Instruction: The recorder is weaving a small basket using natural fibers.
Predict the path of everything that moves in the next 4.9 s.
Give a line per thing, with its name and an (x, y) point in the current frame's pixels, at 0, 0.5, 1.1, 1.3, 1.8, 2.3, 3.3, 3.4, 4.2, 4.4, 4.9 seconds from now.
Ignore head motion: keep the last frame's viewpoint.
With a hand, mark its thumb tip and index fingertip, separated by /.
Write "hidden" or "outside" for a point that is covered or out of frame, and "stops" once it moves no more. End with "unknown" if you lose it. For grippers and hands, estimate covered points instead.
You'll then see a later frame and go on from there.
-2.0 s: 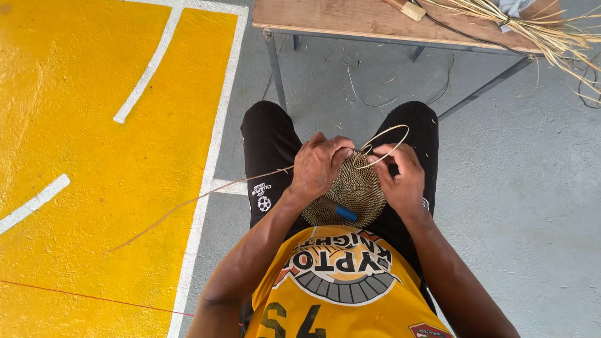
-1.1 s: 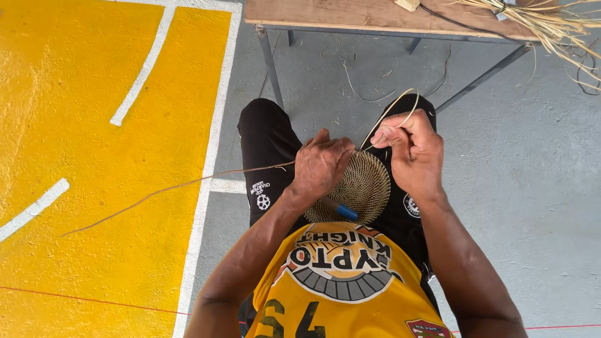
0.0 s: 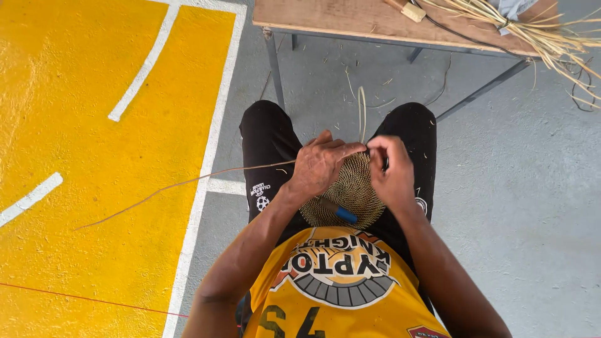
pale weaving fiber strip: (362, 94) (384, 162) (383, 148) (401, 131) (403, 128) (398, 126) (390, 89) (393, 82) (358, 84) (394, 162) (388, 158)
long brown core reed: (186, 182) (176, 184) (178, 182) (181, 182) (183, 181) (185, 181) (180, 179) (177, 182) (181, 176) stops
left hand: (348, 153)/(361, 145) (348, 152)/(358, 142) (346, 155)/(364, 140) (353, 155)/(356, 141) (354, 155)/(354, 146) (353, 153)/(352, 148) (355, 157)/(348, 156) (355, 158)/(349, 155) (350, 151)/(358, 142) (347, 153)/(359, 143) (349, 153)/(353, 140)
right hand: (368, 153)/(371, 143) (428, 182)/(415, 172) (363, 131)/(362, 125) (365, 141)/(367, 138) (367, 144)/(366, 143) (366, 142)/(360, 144) (376, 140)/(378, 138) (377, 127)/(378, 127) (355, 156)/(357, 153) (472, 192)/(445, 173) (366, 130)/(366, 123)

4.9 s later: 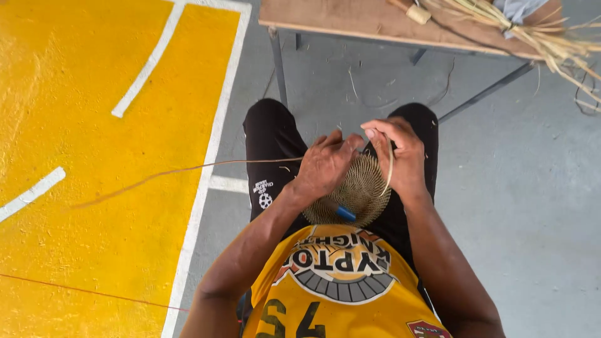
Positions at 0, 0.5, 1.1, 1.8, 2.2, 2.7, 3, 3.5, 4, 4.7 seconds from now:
pale weaving fiber strip: (391, 158) (413, 140) (403, 125) (382, 108) (405, 110) (399, 128) (400, 122) (397, 119) (400, 118) (411, 97)
long brown core reed: (185, 169) (183, 170) (185, 171) (183, 174) (190, 168) (184, 165) (178, 138) (181, 159) (186, 162) (186, 148)
left hand: (352, 152)/(356, 140) (353, 156)/(359, 140) (358, 155)/(354, 150) (354, 155)/(349, 153) (351, 153)/(354, 146) (353, 151)/(351, 149) (352, 156)/(336, 144) (352, 157)/(330, 150) (350, 157)/(347, 151) (359, 158)/(356, 155)
right hand: (369, 130)/(369, 123) (370, 139)/(372, 138) (380, 141)/(379, 133) (375, 163)/(368, 156) (367, 162)/(369, 150) (384, 148)/(378, 143) (371, 163)/(374, 161) (370, 167)/(372, 159) (368, 166)/(369, 158) (377, 148)/(380, 148)

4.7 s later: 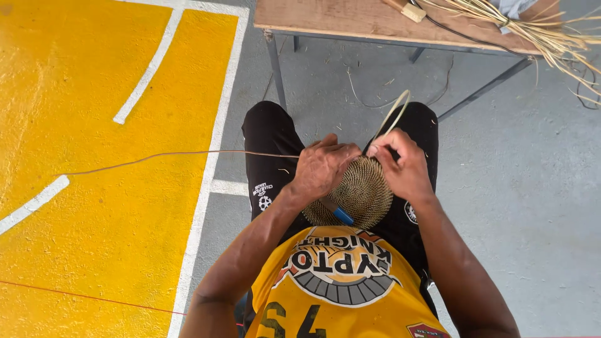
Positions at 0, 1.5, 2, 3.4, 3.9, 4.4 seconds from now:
pale weaving fiber strip: (407, 94) (447, 193) (368, 163) (413, 127) (412, 125) (400, 125)
long brown core reed: (183, 152) (178, 172) (180, 173) (177, 166) stops
right hand: (375, 146)/(377, 147) (589, 262)/(540, 236) (369, 139)/(367, 132) (366, 141)/(363, 144) (365, 146)/(363, 149) (369, 140)/(364, 145)

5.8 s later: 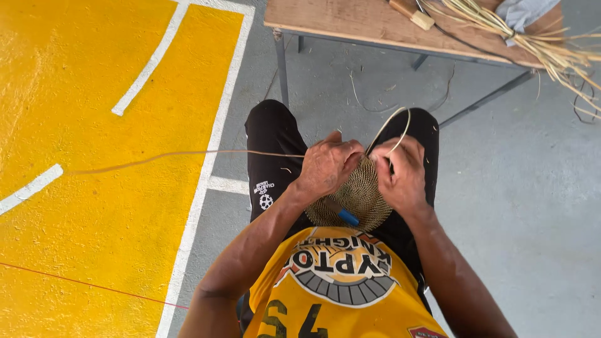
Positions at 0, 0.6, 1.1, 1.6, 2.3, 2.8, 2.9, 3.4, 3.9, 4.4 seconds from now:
pale weaving fiber strip: (407, 110) (368, 100) (363, 102) (364, 101) (424, 189) (386, 156) (408, 148) (402, 143) (391, 133) (404, 133)
long brown core reed: (186, 152) (187, 156) (187, 155) (187, 159) (195, 169) (188, 170) (181, 168) (180, 165) (180, 160) (166, 133)
left hand: (360, 157)/(357, 155) (352, 155)/(363, 147) (352, 155)/(362, 146) (352, 156)/(362, 146) (348, 150)/(355, 145) (348, 155)/(357, 134) (348, 155)/(355, 133) (351, 155)/(356, 134) (353, 156)/(359, 135) (345, 156)/(335, 148)
right hand: (373, 155)/(377, 154) (380, 153)/(380, 150) (372, 156)/(372, 158) (362, 164)/(363, 160) (519, 223)/(513, 224) (376, 140)/(375, 131) (372, 140)/(372, 134) (366, 144)/(367, 144) (366, 148)/(363, 151) (367, 159)/(370, 155)

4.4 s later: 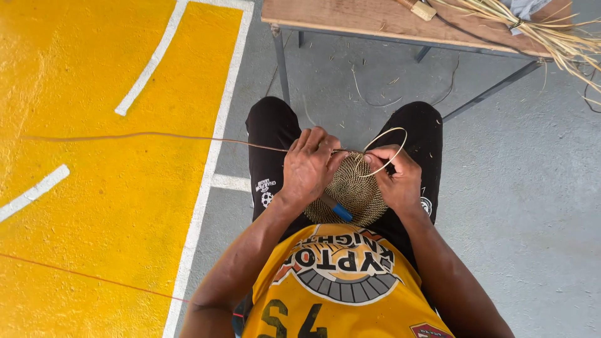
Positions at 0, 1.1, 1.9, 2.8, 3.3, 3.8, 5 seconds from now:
pale weaving fiber strip: (404, 131) (390, 104) (359, 107) (418, 188) (398, 152) (405, 137) (384, 127)
long brown core reed: (164, 134) (165, 152) (182, 146) (186, 150) (184, 149) (171, 146) (185, 134)
left hand: (345, 155)/(334, 147) (351, 155)/(352, 150) (351, 153)/(362, 145) (351, 153)/(358, 143) (349, 155)/(357, 136) (353, 156)/(359, 138) (360, 158)/(358, 156)
right hand: (367, 157)/(370, 154) (368, 153)/(370, 150) (357, 158)/(361, 151) (499, 211)/(498, 218) (377, 143)/(379, 134) (371, 142)/(372, 142) (369, 154)/(367, 154)

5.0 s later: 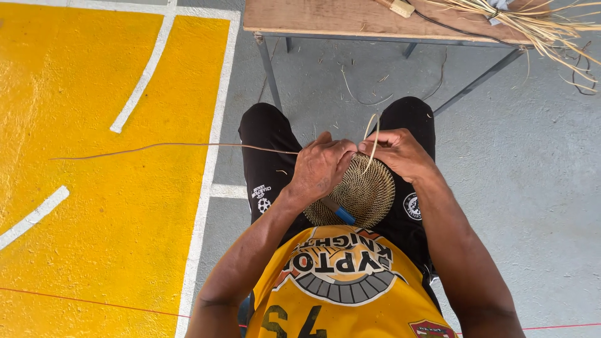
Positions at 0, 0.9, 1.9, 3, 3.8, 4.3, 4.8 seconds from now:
pale weaving fiber strip: (376, 120) (372, 110) (344, 106) (418, 171) (401, 154) (349, 164) (353, 151)
long brown core reed: (176, 144) (171, 147) (180, 141) (185, 139) (183, 124) (178, 136) (193, 214)
left hand: (352, 154)/(350, 151) (348, 152)/(347, 151) (349, 151)/(354, 144) (349, 147)/(350, 145) (351, 160)/(332, 147) (356, 168)/(325, 159) (340, 157)/(329, 142)
right hand: (362, 148)/(360, 149) (354, 166)/(360, 150) (354, 156)/(356, 153) (482, 169)/(468, 178) (375, 166)/(380, 159) (367, 174)/(374, 168) (368, 168)/(376, 163)

